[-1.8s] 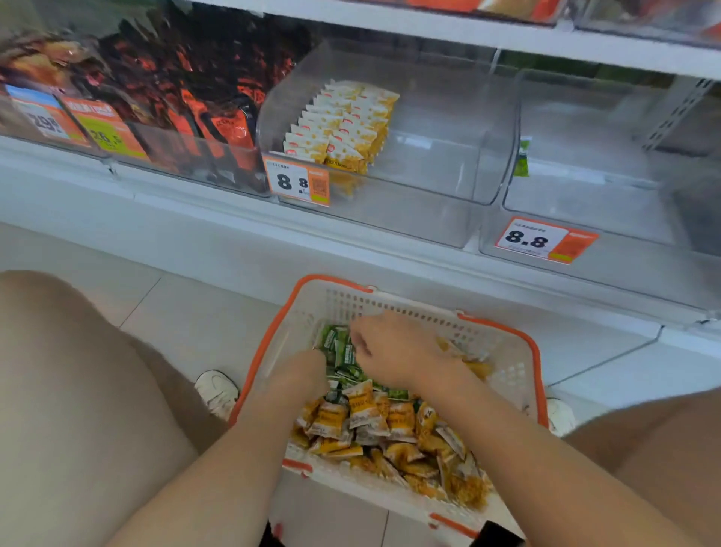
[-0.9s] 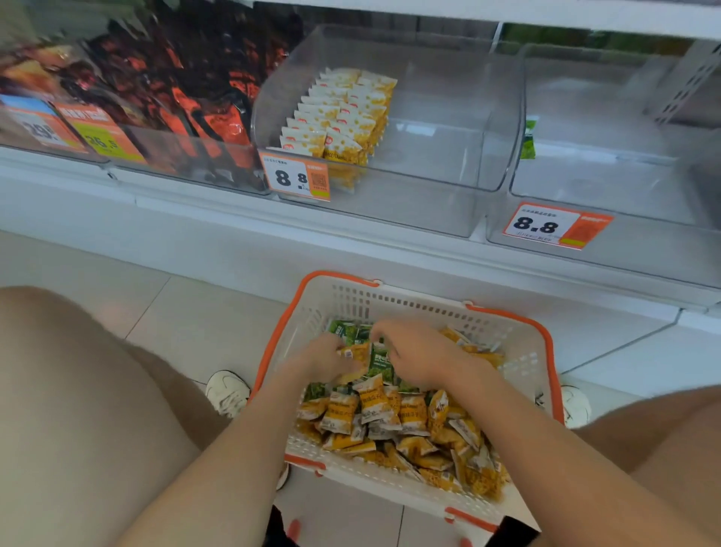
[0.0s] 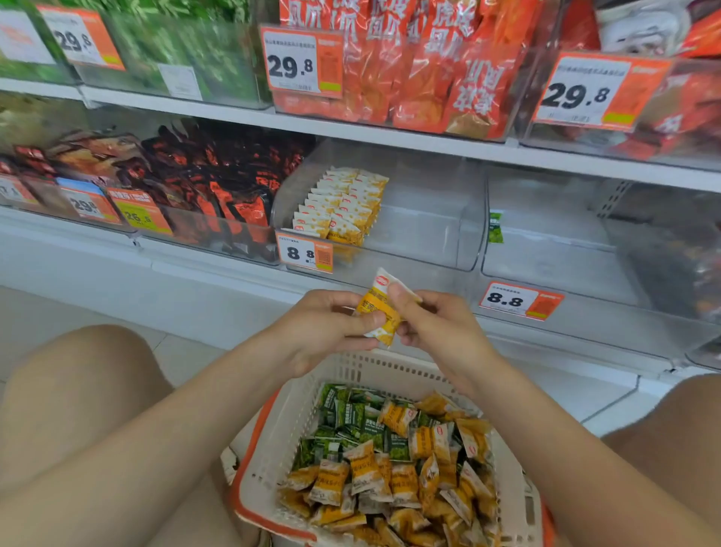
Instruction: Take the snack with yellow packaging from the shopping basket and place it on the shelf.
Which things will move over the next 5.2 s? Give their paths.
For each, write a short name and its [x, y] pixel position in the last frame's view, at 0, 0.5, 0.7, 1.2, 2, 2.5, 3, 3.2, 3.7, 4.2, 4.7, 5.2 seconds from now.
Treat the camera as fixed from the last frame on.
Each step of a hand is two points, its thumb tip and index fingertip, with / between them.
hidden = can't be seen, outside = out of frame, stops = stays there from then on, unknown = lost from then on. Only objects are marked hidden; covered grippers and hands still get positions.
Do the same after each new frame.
yellow snack packet: [384, 307] [372, 213] [353, 219] [344, 254] [341, 247] [341, 247] [341, 247] [341, 247] [341, 247] [341, 247] hidden hidden
yellow snack packet: [329, 482] [329, 482] [329, 482] [329, 482] [329, 482] [338, 494] [360, 442] [374, 398] [372, 298] [385, 261] [369, 227] [340, 253]
left hand: [382, 321]/[382, 315] [329, 270]/[323, 242] [308, 268]/[303, 228] [308, 265]/[309, 233] [351, 378]/[346, 383] [317, 490]/[347, 479] [365, 449]/[360, 428] [393, 380]/[382, 379] [384, 278]/[389, 294] [378, 263]/[388, 262] [340, 257]/[327, 244] [306, 269]/[313, 233]
right hand: [391, 286]/[389, 315] [375, 219]/[382, 211] [355, 223]/[363, 210] [335, 237]/[349, 233] [381, 369]/[381, 367] [422, 423]/[409, 428] [418, 412]/[402, 412] [413, 374]/[389, 341] [377, 300]/[379, 274] [393, 243]/[391, 247] [378, 215]/[380, 206] [353, 237]/[347, 249]

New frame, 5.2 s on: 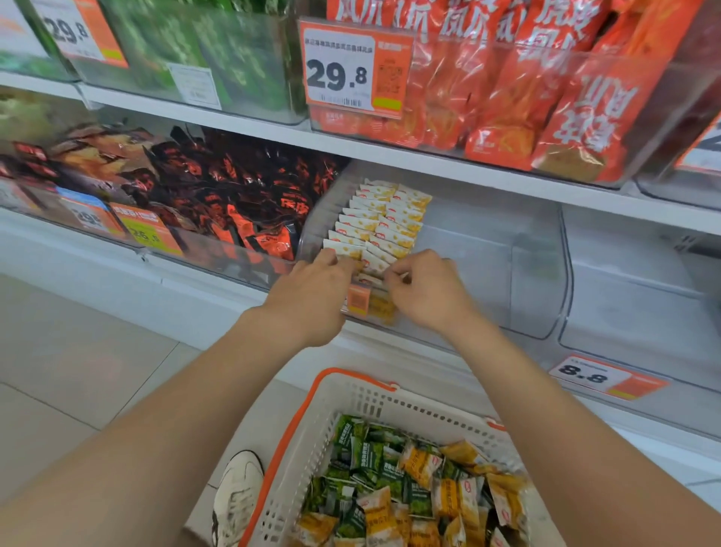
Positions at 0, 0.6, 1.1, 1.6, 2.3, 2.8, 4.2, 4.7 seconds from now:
yellow snack packet: [379, 514] [379, 514] [394, 537] [389, 525] [425, 375] [446, 305] [387, 287] [384, 304]
left hand: [337, 316]/[347, 270] [382, 380]/[373, 373] [376, 539]/[396, 518] [389, 509]/[392, 499] [443, 370]/[464, 376] [444, 292]/[457, 308] [359, 264]/[378, 255] [376, 268]/[387, 279]
right hand: [395, 278]/[386, 291] [415, 367]/[416, 366] [452, 490]/[445, 476] [460, 472]/[458, 465] [460, 410]/[447, 382] [452, 294]/[462, 294] [394, 279]/[398, 293] [373, 294]/[394, 286]

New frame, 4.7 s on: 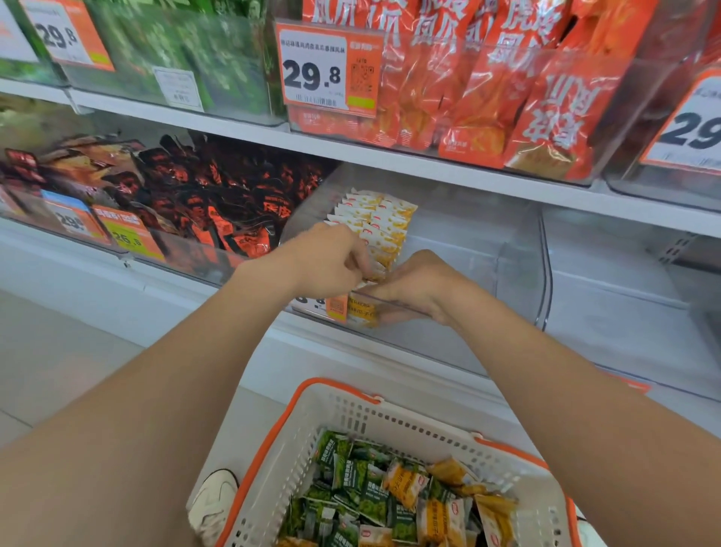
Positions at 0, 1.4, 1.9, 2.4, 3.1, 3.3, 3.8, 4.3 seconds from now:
yellow snack packet: [404, 483] [404, 483] [404, 483] [389, 479] [419, 296] [418, 288] [404, 262] [432, 242]
left hand: [354, 270]/[365, 281] [382, 420]/[365, 423] unknown
right hand: [351, 297]/[373, 289] [434, 433]/[431, 442] [413, 498]/[406, 464] [411, 491]/[418, 501] [440, 265]/[433, 282] [430, 267]/[411, 278] [412, 294]/[412, 283] [430, 256]/[435, 258]

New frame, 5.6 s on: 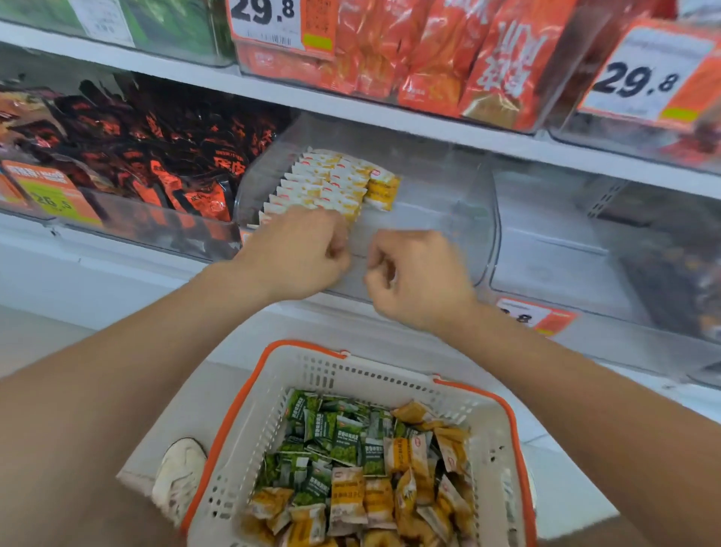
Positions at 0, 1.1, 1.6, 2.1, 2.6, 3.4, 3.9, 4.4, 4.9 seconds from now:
yellow snack packet: [398, 455] [360, 427] [376, 279] [382, 240] [380, 221] [383, 191] [376, 188] [384, 194] [384, 194]
left hand: [346, 255]/[333, 257] [332, 406]/[338, 372] [377, 320]/[382, 294] [384, 244]/[387, 233] [384, 223]/[363, 208] [342, 232]/[334, 218] [350, 228]/[331, 219] [366, 312]/[353, 313] [388, 417]/[368, 420]
right hand: [378, 271]/[377, 266] [383, 415]/[385, 423] [403, 266]/[386, 265] [397, 228]/[391, 236] [381, 219]/[385, 212] [386, 185]/[406, 174] [371, 190]/[387, 186] [404, 278]/[392, 270] [420, 443]/[403, 431]

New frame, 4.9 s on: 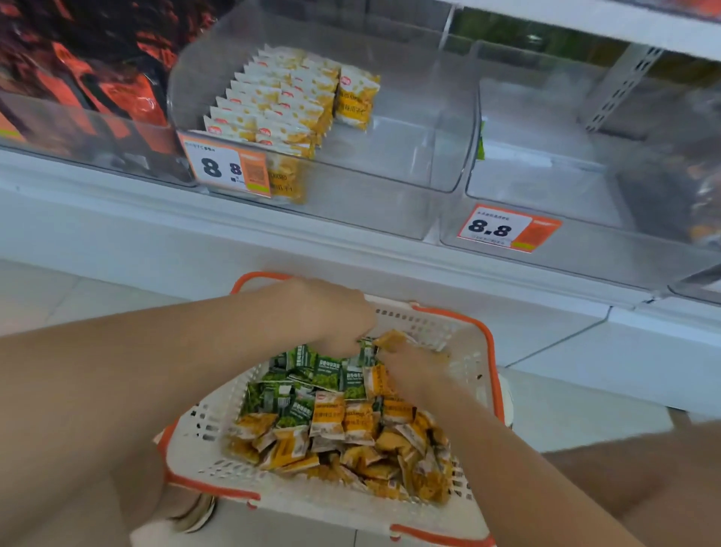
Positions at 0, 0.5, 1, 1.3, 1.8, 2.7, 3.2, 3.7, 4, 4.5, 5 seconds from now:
yellow snack packet: [380, 380] [372, 369] [346, 233] [333, 190] [357, 95] [355, 102] stops
yellow snack packet: [431, 375] [431, 375] [431, 375] [431, 375] [431, 375] [431, 375] [431, 375] [418, 364] [410, 357] [344, 299] [354, 313]
left hand: [359, 338]/[337, 341] [351, 327]/[333, 330] [340, 252]/[328, 239] [335, 193]/[336, 185] [302, 137]/[290, 126] [296, 143]/[284, 128] [340, 247]/[319, 248] [341, 329]/[323, 336] [350, 319]/[332, 329] [361, 322]/[348, 291] [344, 306]/[360, 309]
right hand: [398, 366]/[382, 356] [387, 374]/[389, 380] [345, 235]/[355, 200] [351, 186]/[346, 184] [367, 109]/[378, 121] [356, 111]/[371, 110] [370, 190]/[364, 189] [430, 383]/[423, 378] [420, 358]/[420, 359] [358, 286]/[355, 291] [365, 300]/[358, 305]

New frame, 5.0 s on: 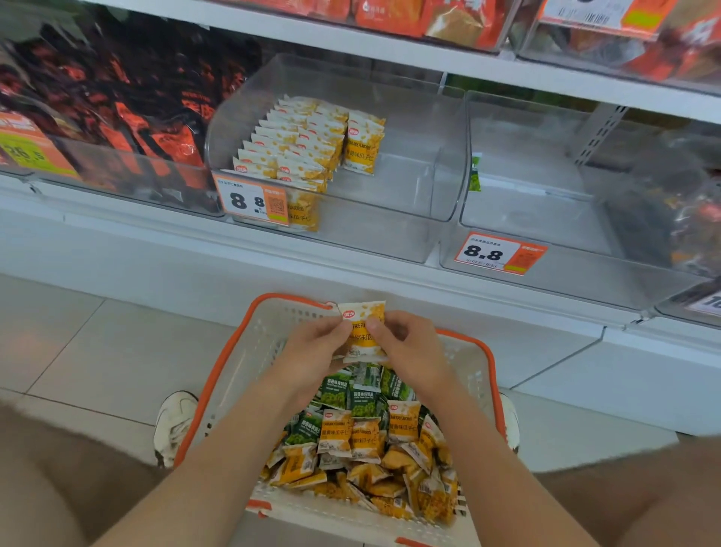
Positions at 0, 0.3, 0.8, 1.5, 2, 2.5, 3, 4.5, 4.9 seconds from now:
yellow snack packet: [362, 330] [362, 311] [372, 135] [355, 149] [357, 156] [357, 156] [357, 156] [357, 156] hidden
yellow snack packet: [432, 378] [432, 378] [432, 378] [432, 378] [432, 378] [423, 376] [415, 374] [371, 252] [370, 146]
left hand: [352, 324]/[366, 327] [344, 292]/[358, 295] [334, 224]/[321, 193] [322, 246]/[320, 198] [350, 286]/[349, 268] [364, 370]/[369, 377] [365, 373]/[371, 376] [359, 250]/[349, 211] [333, 204]/[330, 194]
right hand: [371, 318]/[365, 322] [362, 308]/[359, 297] [376, 152]/[385, 155] [356, 157]/[373, 145] [372, 258]/[366, 240] [427, 371]/[420, 360] [424, 368]/[423, 374] [372, 251]/[366, 241] [374, 156]/[384, 158]

